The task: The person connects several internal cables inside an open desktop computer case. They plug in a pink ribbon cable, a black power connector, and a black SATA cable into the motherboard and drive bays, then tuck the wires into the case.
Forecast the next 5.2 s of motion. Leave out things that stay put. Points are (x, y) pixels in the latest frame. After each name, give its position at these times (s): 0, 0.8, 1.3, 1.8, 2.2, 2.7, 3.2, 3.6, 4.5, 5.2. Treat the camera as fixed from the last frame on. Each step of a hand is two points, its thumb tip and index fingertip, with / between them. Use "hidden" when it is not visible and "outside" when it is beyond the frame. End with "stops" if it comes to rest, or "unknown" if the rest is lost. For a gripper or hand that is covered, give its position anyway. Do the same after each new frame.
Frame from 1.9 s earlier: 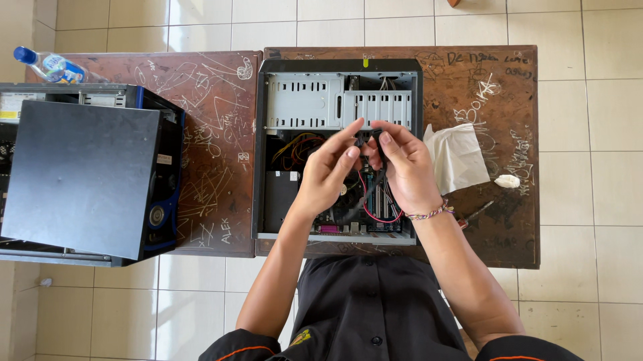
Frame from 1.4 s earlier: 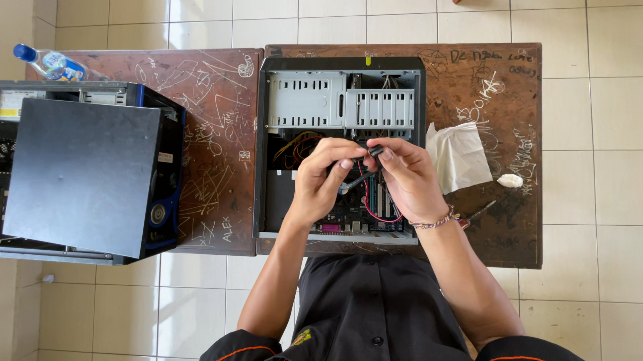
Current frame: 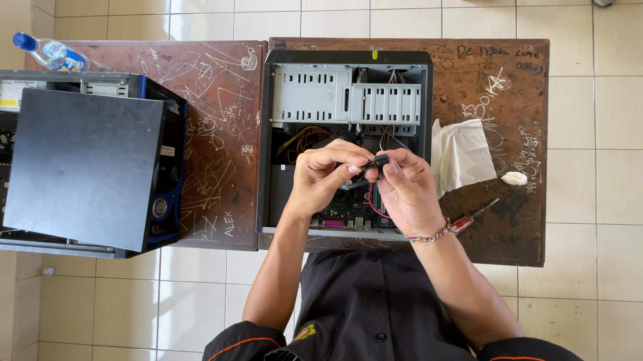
black SATA cable: (362, 172) (368, 140) (364, 142) (351, 185) (307, 150) (313, 176) (317, 176) (327, 162) (306, 148) (339, 139)
left hand: (363, 167)/(367, 163) (358, 126)/(356, 110) (364, 129)/(354, 120) (328, 125)/(326, 112) (314, 152)/(306, 143) (320, 185)/(318, 168) (321, 188)/(316, 170) (328, 173)/(304, 151) stops
right hand: (385, 164)/(376, 155) (371, 119)/(380, 110) (373, 119)/(382, 115) (363, 122)/(368, 115) (311, 148)/(315, 137) (301, 152)/(298, 145) (306, 152)/(303, 145) (309, 156)/(304, 150) (304, 154)/(301, 146) (331, 123)/(313, 122)

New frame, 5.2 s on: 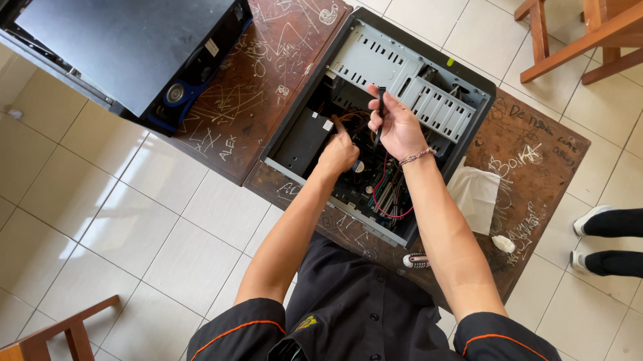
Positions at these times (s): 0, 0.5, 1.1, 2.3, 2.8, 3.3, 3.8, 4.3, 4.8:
black SATA cable: (380, 118) (385, 120) (348, 106) (351, 123) (348, 123) (348, 128) hidden hidden hidden
left hand: (351, 150)/(334, 119) (348, 149)/(331, 119) (351, 151)/(339, 125) (354, 152)/(352, 147) stops
right hand: (387, 94)/(370, 86) (396, 95)/(378, 86) (346, 106)/(345, 95) (347, 121)/(344, 120) (347, 118)/(344, 117) (339, 107)/(341, 107) (335, 104)/(342, 103) (334, 101)/(341, 99) (335, 100)/(341, 95)

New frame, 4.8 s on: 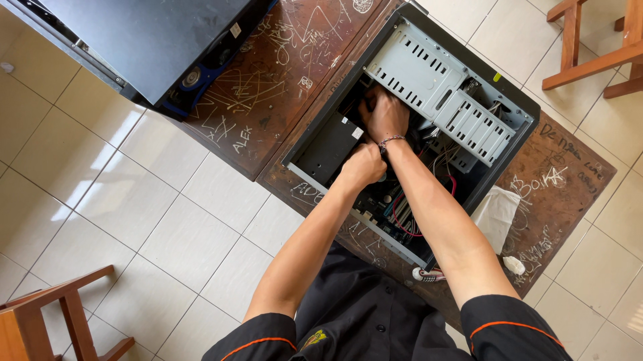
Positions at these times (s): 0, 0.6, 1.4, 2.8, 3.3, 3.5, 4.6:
left hand: (375, 157)/(370, 154) (381, 154)/(370, 133) (415, 5)/outside (430, 12)/(426, 17) (432, 12)/(426, 19) (433, 12)/(426, 19) (433, 10)/(420, 19)
right hand: (361, 104)/(368, 99) (359, 101)/(369, 94) (368, 100)/(380, 86) (362, 105)/(374, 99) (361, 103)/(377, 93) (360, 104)/(375, 96) (362, 102)/(380, 92)

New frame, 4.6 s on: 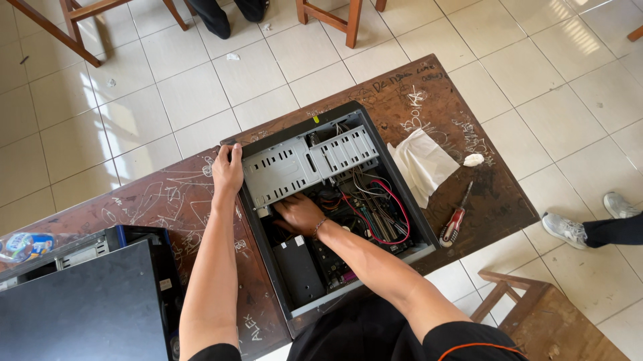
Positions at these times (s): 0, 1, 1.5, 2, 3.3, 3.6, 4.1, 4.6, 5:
black SATA cable: hidden hidden hidden hidden hidden (321, 221) (334, 224) (349, 204) (354, 211)
left hand: (238, 145)/(240, 151) (238, 146)/(241, 154) (237, 146)/(240, 155) (236, 145)/(241, 152) (237, 148)/(233, 148) (249, 181)/(244, 170) (257, 216)/(258, 208) (349, 238)/(341, 220) (366, 246)/(360, 234)
right hand: (273, 222)/(274, 205) (275, 224)/(272, 205) (275, 223)/(273, 204) (272, 223)/(270, 206) (306, 218)/(282, 216) (331, 225)/(326, 215) (356, 229)/(355, 222) (353, 203)/(338, 196) (347, 194)/(336, 181)

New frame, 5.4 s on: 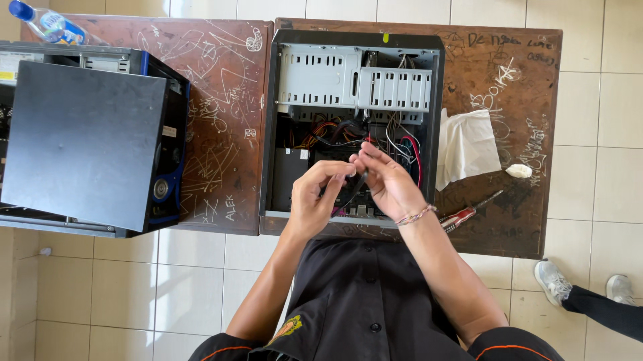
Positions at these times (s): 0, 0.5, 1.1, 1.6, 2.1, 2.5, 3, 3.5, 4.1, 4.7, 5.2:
black SATA cable: (357, 178) (331, 162) (263, 119) (259, 124) (258, 124) (257, 124) (258, 124) (263, 121) (308, 132) (337, 177) (397, 146)
left hand: (340, 173)/(352, 167) (305, 180)/(309, 164) (207, 147)/(207, 136) (205, 153)/(205, 145) (203, 155)/(204, 148) (203, 154)/(205, 147) (204, 154)/(205, 147) (209, 150)/(209, 142) (299, 135)/(288, 116) (334, 146)/(345, 131) (406, 150)/(411, 145)
right hand: (365, 160)/(363, 145) (359, 153)/(362, 141) (337, 135)/(330, 127) (333, 147)/(336, 148) (326, 133)/(328, 134) (316, 136)/(315, 138) (323, 154)/(323, 150) (324, 148)/(319, 136) (328, 146)/(334, 118) (330, 189)/(330, 186) (405, 156)/(400, 155)

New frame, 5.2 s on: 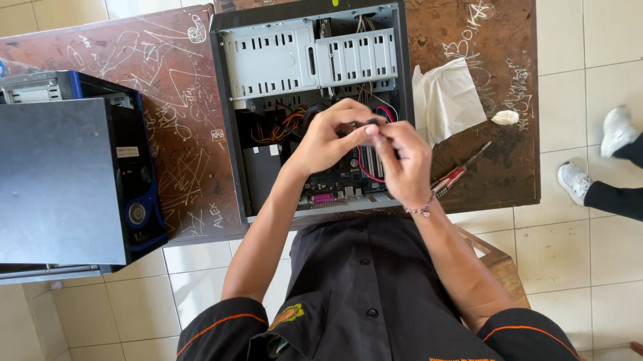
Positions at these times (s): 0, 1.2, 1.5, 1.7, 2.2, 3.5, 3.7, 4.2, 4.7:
black SATA cable: (367, 124) (390, 153) (385, 151) (387, 150) (384, 154) (378, 161) (378, 162) (378, 161) (381, 157)
pink ribbon cable: (387, 113) (378, 154) (376, 154) (377, 154) (378, 156) (376, 146) stops
right hand: (377, 134)/(372, 133) (409, 153)/(401, 148) (398, 134)/(389, 133) (410, 124)/(394, 118) (419, 126)/(401, 112) (415, 133)/(416, 146) (414, 135)/(415, 146) (415, 135)/(416, 146) (418, 128)/(415, 136)

